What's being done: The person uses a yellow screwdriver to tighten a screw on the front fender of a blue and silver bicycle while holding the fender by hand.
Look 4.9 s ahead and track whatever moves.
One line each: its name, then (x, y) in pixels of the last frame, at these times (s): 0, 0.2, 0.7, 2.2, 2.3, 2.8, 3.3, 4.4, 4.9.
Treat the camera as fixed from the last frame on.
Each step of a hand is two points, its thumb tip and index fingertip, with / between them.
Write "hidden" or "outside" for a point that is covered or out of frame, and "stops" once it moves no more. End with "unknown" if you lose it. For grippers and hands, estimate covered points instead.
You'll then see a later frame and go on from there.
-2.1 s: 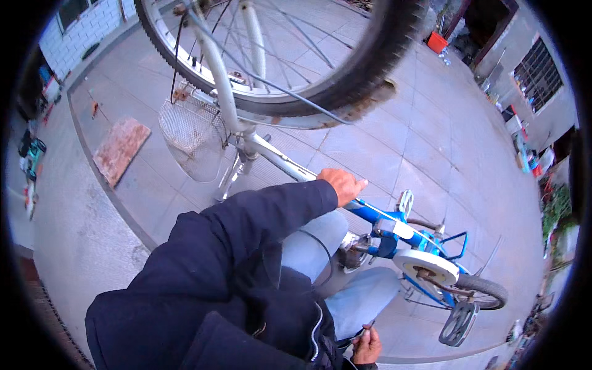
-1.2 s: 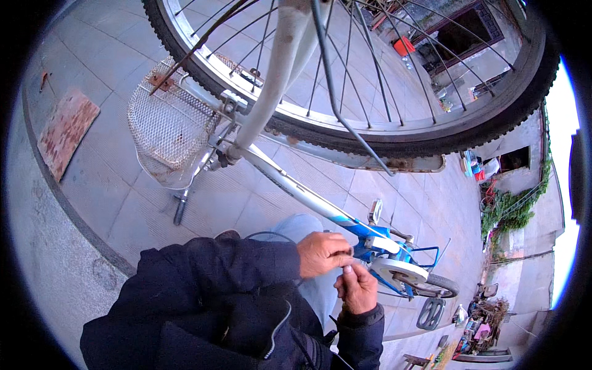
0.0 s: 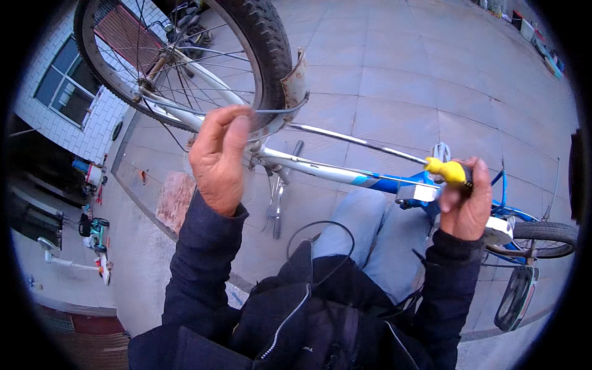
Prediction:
yellow-handled screwdriver: (421, 162) (420, 143) (408, 141) (402, 132) (403, 133) (401, 134) stops
left hand: (243, 120)/(248, 113) (274, 125)/(270, 102) (292, 123)/(285, 92) (297, 137)/(284, 101) (296, 136)/(283, 101) (281, 130)/(275, 101) (280, 131)/(276, 101) (276, 130)/(277, 104) (274, 130)/(276, 105)
right hand: (485, 165)/(471, 162) (487, 158)/(472, 156) (472, 154)/(460, 150) (469, 144)/(457, 142) (469, 145)/(457, 142) (468, 149)/(453, 145) (468, 149)/(453, 145) (466, 150)/(451, 147) (460, 153)/(450, 146)

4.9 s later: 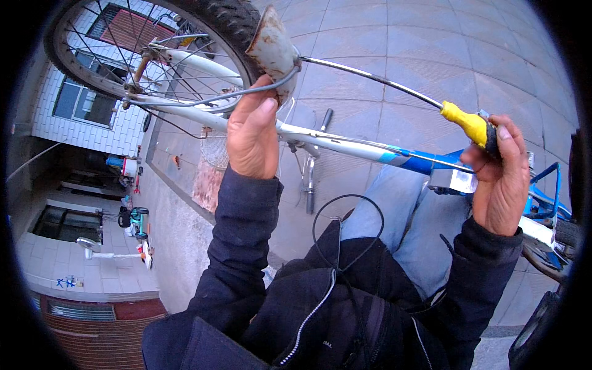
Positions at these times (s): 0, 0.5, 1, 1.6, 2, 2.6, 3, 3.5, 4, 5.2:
yellow-handled screwdriver: (429, 101) (436, 114) (443, 99) (442, 102) (440, 103) (441, 103) (438, 107) (441, 106) (436, 96) (447, 99)
rusty silver bicycle fender: (276, 50) (287, 54) (292, 49) (296, 49) (300, 51) (300, 51) (302, 55) (302, 55) (302, 55) (305, 44)
left hand: (269, 105)/(270, 75) (284, 109)/(283, 74) (292, 123)/(289, 72) (292, 123)/(294, 73) (296, 116)/(296, 74) (297, 113)/(296, 73) (325, 149)/(318, 128) (428, 84)/(435, 104) (421, 79)/(433, 95) (291, 104)/(271, 70)
right hand: (508, 127)/(495, 115) (469, 157)/(479, 145) (460, 137)/(474, 130) (459, 125)/(473, 127) (452, 137)/(469, 131) (454, 135)/(464, 121) (455, 136)/(463, 127) (469, 141)/(472, 118) (485, 145)/(488, 106) (487, 149)/(490, 118)

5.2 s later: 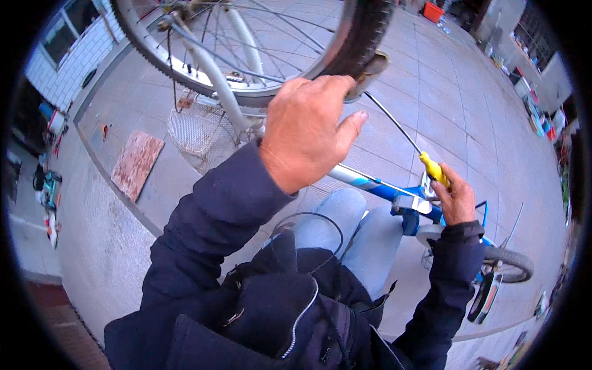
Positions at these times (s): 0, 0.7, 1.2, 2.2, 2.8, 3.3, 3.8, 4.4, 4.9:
rusty silver bicycle fender: (366, 77) (355, 79) stops
left hand: (351, 116)/(349, 84) (362, 121)/(351, 81) (360, 109)/(351, 83) (356, 107)/(352, 84) (355, 107)/(350, 84) (356, 107)/(351, 84) (355, 106)/(352, 83) (359, 110)/(353, 84) (366, 113)/(352, 88)

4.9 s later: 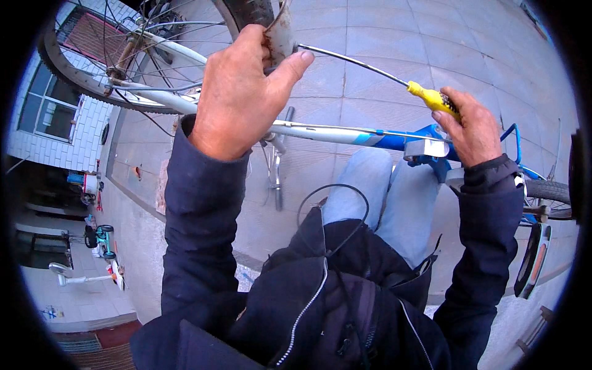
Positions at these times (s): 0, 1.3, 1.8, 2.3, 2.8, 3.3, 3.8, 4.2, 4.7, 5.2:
yellow-handled screwdriver: (400, 81) (398, 86) (397, 87) (398, 86) (400, 87) (401, 85) (401, 85) (404, 89) (365, 179) hidden
rusty silver bicycle fender: (281, 35) (280, 35) (281, 35) (282, 34) (281, 36) (281, 36) (282, 35) (280, 36) (282, 40) (306, 51)
left hand: (302, 65)/(279, 46) (287, 62)/(277, 43) (287, 62)/(276, 44) (287, 62)/(276, 44) (287, 62)/(276, 44) (287, 62)/(275, 45) (286, 62)/(275, 44) (287, 61)/(277, 45) (283, 68)/(276, 51) (297, 78)/(288, 55)
right hand: (439, 114)/(445, 95) (437, 118)/(443, 100) (435, 120)/(441, 104) (437, 119)/(444, 103) (436, 123)/(443, 105) (442, 118)/(446, 102) (439, 118)/(445, 101) (445, 123)/(452, 107) (390, 250)/(409, 204) outside/(286, 347)

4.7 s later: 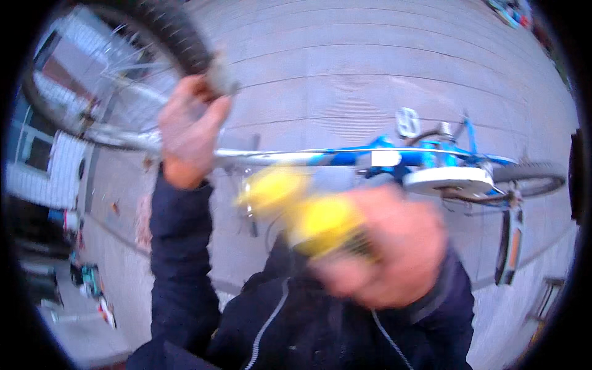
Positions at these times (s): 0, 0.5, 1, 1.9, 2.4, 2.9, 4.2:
yellow-handled screwdriver: (282, 194) hidden hidden (340, 23) (314, 16) (318, 28) (319, 28)
rusty silver bicycle fender: (219, 74) (241, 81) (194, 27) (204, 12) (184, 16) (189, 11) (192, 9)
left hand: (221, 101)/(215, 85) (236, 108)/(226, 87) (192, 42)/(188, 30) (206, 30)/(200, 16) (185, 35)/(179, 23) (196, 30)/(189, 19) (198, 28)/(191, 16)
right hand: (320, 256)/(328, 212) outside/(242, 352) (110, 233)/(123, 187) (402, 43)/(398, 30) (370, 33)/(367, 22) (380, 33)/(375, 25) (382, 35)/(375, 27)

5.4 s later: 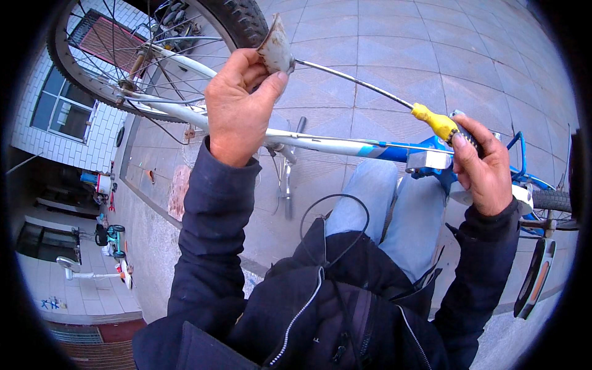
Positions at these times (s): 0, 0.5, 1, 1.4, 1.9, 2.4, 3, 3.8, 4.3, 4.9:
yellow-handled screwdriver: (403, 104) (401, 111) (407, 97) (406, 94) (406, 96) (404, 95) (407, 90) (400, 101) (399, 100) (403, 95)
right hand: (459, 138)/(454, 120) (452, 133)/(441, 137) (443, 132)/(446, 113) (442, 121)/(445, 114) (437, 125)/(441, 104) (433, 121)/(437, 109) (440, 117)/(444, 93) (425, 129)/(431, 111) (433, 131)/(437, 117) (438, 126)/(444, 111)

